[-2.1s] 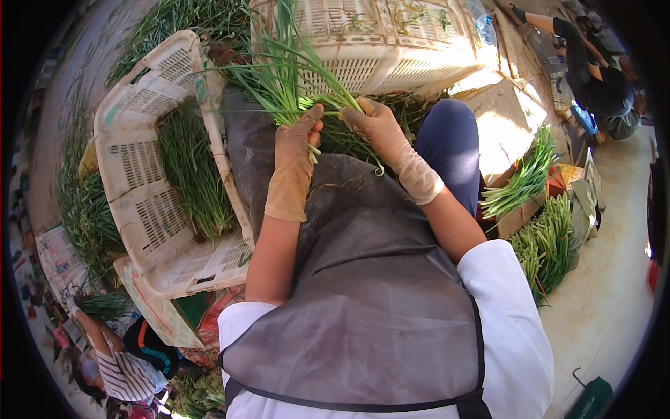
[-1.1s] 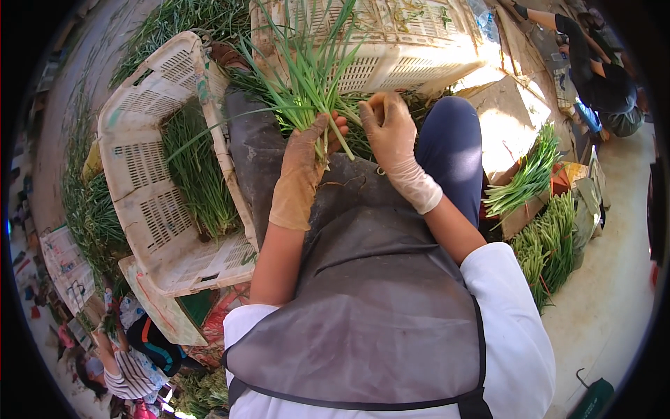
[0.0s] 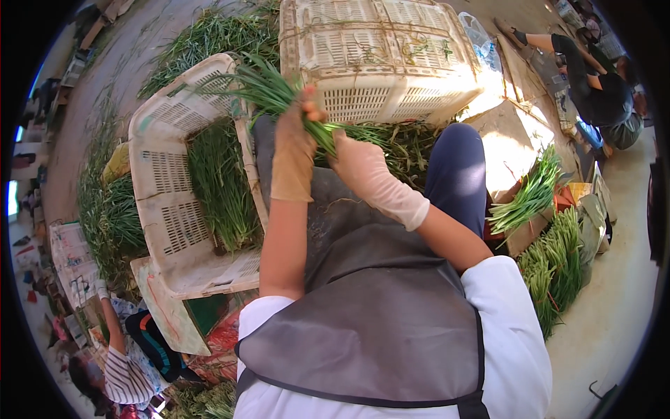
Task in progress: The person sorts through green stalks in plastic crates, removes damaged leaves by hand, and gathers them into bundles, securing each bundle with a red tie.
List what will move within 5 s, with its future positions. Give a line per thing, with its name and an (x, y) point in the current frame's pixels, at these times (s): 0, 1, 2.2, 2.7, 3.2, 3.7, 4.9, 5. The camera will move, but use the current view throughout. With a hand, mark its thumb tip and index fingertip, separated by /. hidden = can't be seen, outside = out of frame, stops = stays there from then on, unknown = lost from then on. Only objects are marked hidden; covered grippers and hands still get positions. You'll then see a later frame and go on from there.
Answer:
small bunch of green stalks: (285, 100) (513, 166) (515, 203) (513, 202) (509, 204) (515, 195) hidden hidden
left hand: (299, 90)/(311, 93) (393, 12)/(399, 24) (495, 161)/(493, 158) (502, 196)/(502, 191) (496, 79)/(485, 77) (462, 105)/(465, 97) (307, 105)/(301, 88) (192, 197)/(186, 188)
right hand: (331, 153)/(341, 137) (513, 223)/(510, 214) (512, 199)/(527, 217) (513, 199)/(527, 215) (515, 202)/(526, 214) (506, 197)/(528, 204) (519, 165)/(527, 159) (489, 139)/(491, 126)

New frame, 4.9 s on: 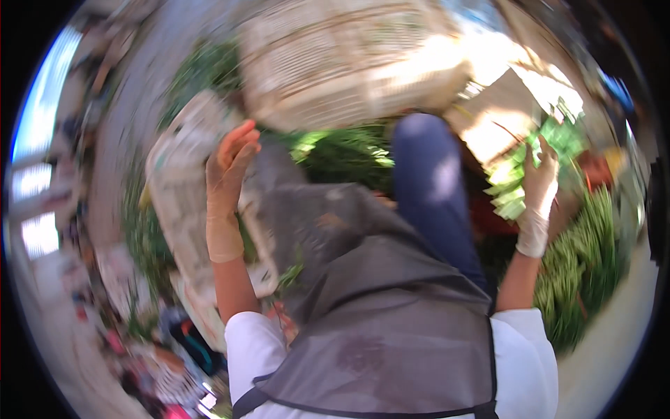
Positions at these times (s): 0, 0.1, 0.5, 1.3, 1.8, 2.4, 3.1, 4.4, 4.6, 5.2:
large bunch of green stalks: hidden hidden (243, 211) (260, 196) (212, 211) (186, 172) (208, 198) (292, 221) (293, 247) (286, 255)
left hand: (252, 143)/(249, 124) (197, 229)/(193, 222) (237, 231)/(247, 236) (283, 219)/(264, 224) (206, 225)/(216, 219) (154, 206)/(156, 193) (186, 198)/(191, 182) (296, 304)/(295, 276) (291, 322)/(290, 295) (288, 323)/(286, 301)
right hand: (529, 146)/(539, 137) (482, 122)/(482, 105) (302, 136)/(282, 121) (304, 154)/(295, 140) (232, 220)/(194, 225) (167, 177)/(161, 164) (182, 174)/(186, 162) (327, 90)/(319, 91) (359, 69)/(353, 76) (295, 215)/(295, 207)

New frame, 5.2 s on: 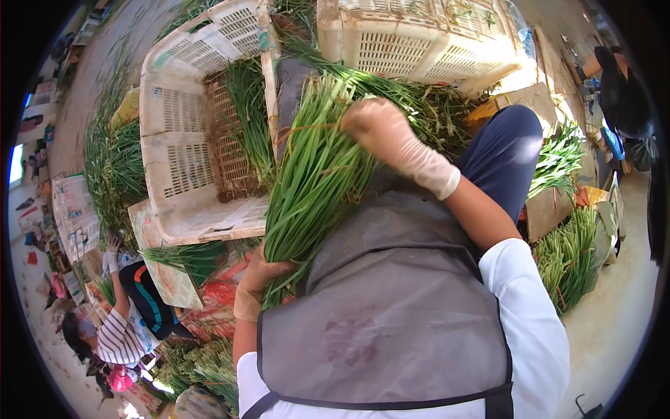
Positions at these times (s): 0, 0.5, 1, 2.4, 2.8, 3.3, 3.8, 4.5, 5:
large bunch of green stalks: (314, 178) (312, 173) (312, 171) (325, 184) (325, 186) (332, 186) (311, 172) (306, 181) (303, 172)
left hand: (294, 266)/(293, 238) (290, 272)/(297, 246) (292, 273)/(297, 246) (280, 271)/(279, 241) (275, 272)/(271, 239) (272, 269)/(261, 226) (223, 260)/(234, 220) (253, 253)/(230, 210) (256, 249)/(232, 204)
right hand: (348, 131)/(348, 123) (339, 147)/(348, 150) (344, 120)/(343, 85) (365, 109)/(365, 124) (375, 101)/(382, 107) (391, 85)/(393, 75) (406, 71)/(406, 72) (351, 123)/(345, 115) (348, 154)/(343, 132)

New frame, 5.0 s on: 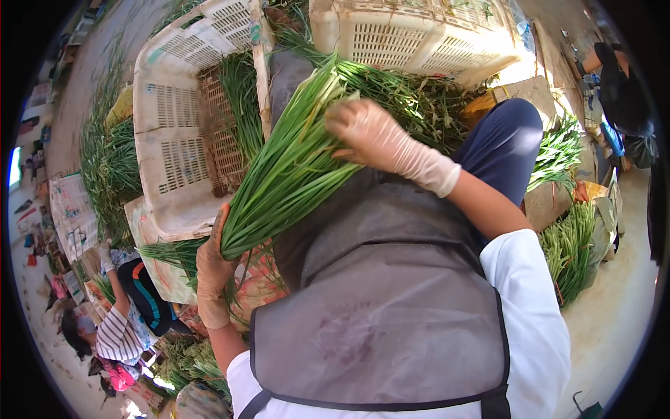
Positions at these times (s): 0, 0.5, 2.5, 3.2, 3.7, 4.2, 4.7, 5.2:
large bunch of green stalks: (291, 168) (299, 169) outside outside outside stops
large bunch of green stalks: hidden hidden hidden (253, 117) (248, 122) (242, 125) (225, 113) (216, 114)
left hand: (248, 246)/(222, 202) (225, 255)/(224, 225) unknown
right hand: (338, 148)/(332, 126) (432, 59)/(431, 62) outside outside (345, 3)/outside (243, 99)/(243, 89) (223, 147)/(249, 112) (318, 94)/(264, 69)

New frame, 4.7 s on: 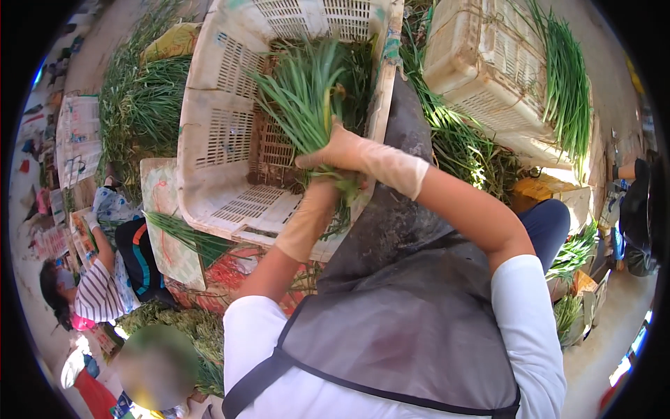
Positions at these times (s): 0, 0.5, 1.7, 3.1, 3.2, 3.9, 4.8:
large bunch of green stalks: (309, 110) (325, 124) (375, 203) (395, 214) (393, 216) (379, 215) (378, 207)
left hand: (342, 156)/(349, 153) (250, 307)/(274, 255) (313, 276)/(316, 263) (321, 264)/(320, 232) (320, 264)/(321, 233) (308, 288)/(311, 268) (320, 281)/(327, 263)
right hand: (308, 157)/(338, 121) (467, 179)/(435, 126) (490, 148)/(493, 121) (507, 139)/(496, 137) (512, 134)/(501, 132) (502, 151)/(504, 150) (429, 175)/(430, 160)

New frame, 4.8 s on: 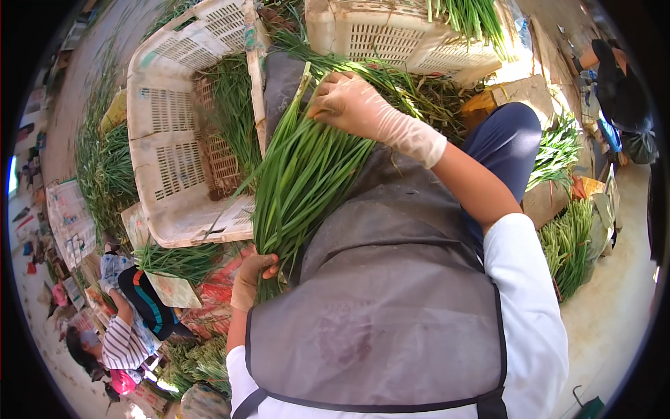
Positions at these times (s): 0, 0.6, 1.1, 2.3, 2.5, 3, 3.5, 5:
large bunch of green stalks: (304, 173) (305, 167) (297, 170) (292, 168) (291, 165) (290, 163) (293, 164) (343, 29)
left hand: (273, 259)/(279, 242) (270, 262)/(274, 243) (271, 272)/(275, 261) (278, 267)/(281, 255) (277, 264)/(282, 258) (274, 260)/(279, 269) (277, 253)/(279, 271) outside
right hand: (319, 121)/(314, 108) (337, 93)/(343, 95) (370, 63)/(366, 72) (372, 103)/(400, 108) (371, 107)/(377, 107) (360, 113)/(356, 104) (417, 55)/(422, 57) outside

